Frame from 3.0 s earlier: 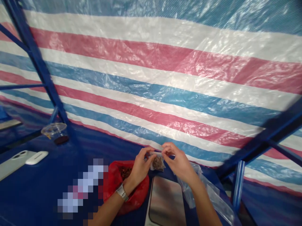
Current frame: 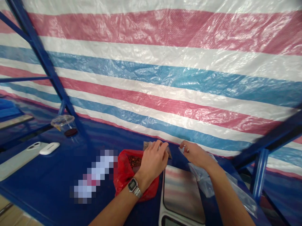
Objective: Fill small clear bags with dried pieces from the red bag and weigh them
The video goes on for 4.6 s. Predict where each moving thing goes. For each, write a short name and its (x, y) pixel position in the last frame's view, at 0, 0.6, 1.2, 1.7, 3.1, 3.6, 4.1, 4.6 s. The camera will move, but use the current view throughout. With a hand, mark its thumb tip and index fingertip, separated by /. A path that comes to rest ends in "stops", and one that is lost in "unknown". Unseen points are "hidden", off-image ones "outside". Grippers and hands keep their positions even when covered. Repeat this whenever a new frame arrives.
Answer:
small clear zip bag: (183, 149) (141, 134) (144, 138) (147, 132) (144, 148) (145, 146) stops
red plastic bag of dried pieces: (134, 174) (134, 174) (134, 174) (134, 174) (143, 167) (143, 165) (145, 164) (147, 166)
left hand: (164, 150)/(168, 146) (144, 132)/(141, 125) (147, 140)/(143, 129) (149, 136)/(148, 122) (140, 151)/(145, 145) (142, 146)/(149, 143) (144, 142)/(148, 140) (147, 148)/(149, 150)
right hand: (185, 152)/(180, 148) (147, 182)/(142, 180) (147, 161)/(142, 154) (149, 167)/(144, 161) (156, 160)/(153, 156) (158, 161)/(153, 159) (162, 163)/(157, 160) (157, 163)/(152, 157)

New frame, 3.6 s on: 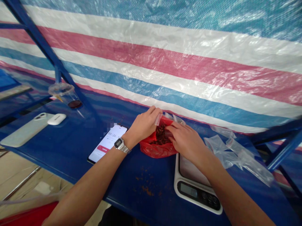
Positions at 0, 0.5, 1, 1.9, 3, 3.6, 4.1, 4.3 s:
small clear scoop cup: hidden hidden hidden (172, 123) (169, 122) (169, 120) (171, 121) (176, 117)
left hand: (155, 119)/(162, 116) (158, 115)/(161, 112) (160, 121)/(162, 124) (164, 115)/(164, 111) (174, 128)/(170, 118) (174, 129)/(172, 120) (171, 126)/(175, 117) (163, 115)/(164, 112)
right hand: (172, 134)/(166, 132) (177, 136)/(171, 133) (171, 136)/(165, 130) (175, 129)/(168, 124) (176, 123)/(166, 120) (177, 122)/(163, 115) (180, 124)/(165, 120) (184, 122)/(170, 114)

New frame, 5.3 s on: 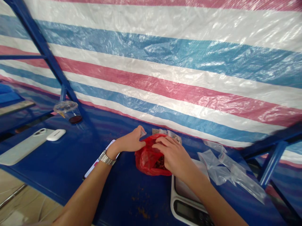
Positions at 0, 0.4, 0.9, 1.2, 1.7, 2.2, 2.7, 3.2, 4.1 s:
small clear zip bag: (143, 132) (145, 135) (138, 127) (146, 142) (146, 134) (140, 133) (151, 132) (157, 140) (151, 137)
small clear scoop cup: hidden hidden (164, 151) (162, 148) (160, 151) (157, 150) (171, 137) (162, 140) (162, 155)
red plastic bag of dried pieces: (153, 156) (155, 155) (155, 154) (158, 154) (159, 151) (160, 151) (163, 155) stops
left hand: (146, 143)/(146, 135) (142, 147)/(149, 140) (140, 132)/(140, 129) (150, 156)/(147, 144) (153, 141)/(149, 138) (150, 139)/(144, 134) (161, 133)/(156, 136) (161, 141)/(161, 139) (158, 139)/(153, 142)
right hand: (165, 154)/(151, 148) (169, 157)/(158, 154) (173, 158)/(160, 151) (169, 155)/(158, 147) (165, 154)/(156, 147) (161, 153)/(154, 149) (172, 141)/(167, 138) (168, 142)/(156, 135) (170, 158)/(162, 158)

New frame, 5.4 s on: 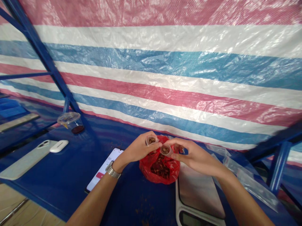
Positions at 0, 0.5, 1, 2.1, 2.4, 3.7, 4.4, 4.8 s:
small clear zip bag: (151, 141) (157, 147) (155, 142) (153, 137) (149, 137) (156, 146) (150, 139) (158, 145)
small clear scoop cup: (166, 150) (163, 145) (171, 134) (158, 157) (166, 165) (162, 144) (163, 152) (158, 168)
left hand: (162, 143)/(157, 144) (170, 152)/(167, 145) (168, 145)/(161, 142) (160, 134)/(160, 138) (161, 137)/(153, 138) (168, 150)/(164, 145) (161, 143)/(154, 139) (163, 149)/(160, 139)
right hand: (170, 154)/(163, 148) (172, 147)/(157, 140) (177, 140)/(168, 129) (167, 160)/(153, 157) (174, 168)/(164, 171) (170, 145)/(158, 139) (168, 158)/(159, 151) (162, 151)/(159, 146)

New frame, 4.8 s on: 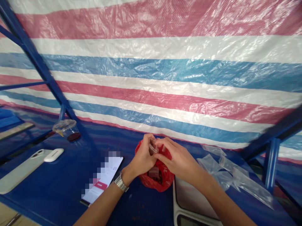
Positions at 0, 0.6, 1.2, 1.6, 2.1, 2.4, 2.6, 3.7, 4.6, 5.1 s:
small clear zip bag: (153, 148) (203, 186) (199, 188) (199, 188) (199, 189) (190, 182) (175, 163) (167, 157) (179, 153) (183, 146)
left hand: (159, 152)/(156, 142) (159, 151)/(159, 137) (156, 149)/(162, 144) (155, 148)/(162, 146) (154, 148)/(161, 147) (156, 150)/(162, 148) (168, 159)/(168, 156) (163, 147)/(165, 150) (162, 148)/(165, 144) (158, 148)/(164, 145)
right hand: (157, 154)/(154, 149) (200, 172)/(199, 172) (193, 162)/(187, 162) (196, 164)/(190, 165) (190, 176)/(181, 170) (188, 173)/(184, 170) (179, 160)/(178, 159) (171, 151)/(166, 142) (181, 141)/(173, 136) (200, 143)/(192, 140)

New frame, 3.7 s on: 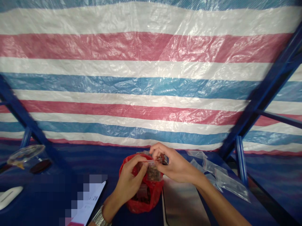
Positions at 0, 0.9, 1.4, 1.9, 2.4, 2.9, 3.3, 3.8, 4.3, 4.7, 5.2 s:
small clear zip bag: (153, 171) (164, 165) (170, 156) stops
empty clear zip bag: hidden hidden hidden hidden hidden (176, 149) (150, 171) (133, 158) (134, 164) (133, 160) (132, 156)
red plastic bag of dried pieces: (142, 185) (142, 185) (142, 185) (142, 185) (142, 185) (142, 185) (142, 185) (142, 185) (141, 182) (142, 181) (142, 179)
left hand: (147, 162)/(150, 164) (146, 163)/(150, 157) (143, 163)/(149, 158) (142, 164)/(149, 163) (143, 166)/(149, 166) (156, 178)/(156, 161) (155, 176)/(156, 165) (133, 161)/(134, 159) (129, 171)/(133, 167) (131, 167)/(132, 163) (134, 164)/(136, 158)
right hand: (155, 164)/(149, 155) (164, 152)/(156, 148) (183, 150)/(177, 148) (191, 157)/(183, 154) unknown

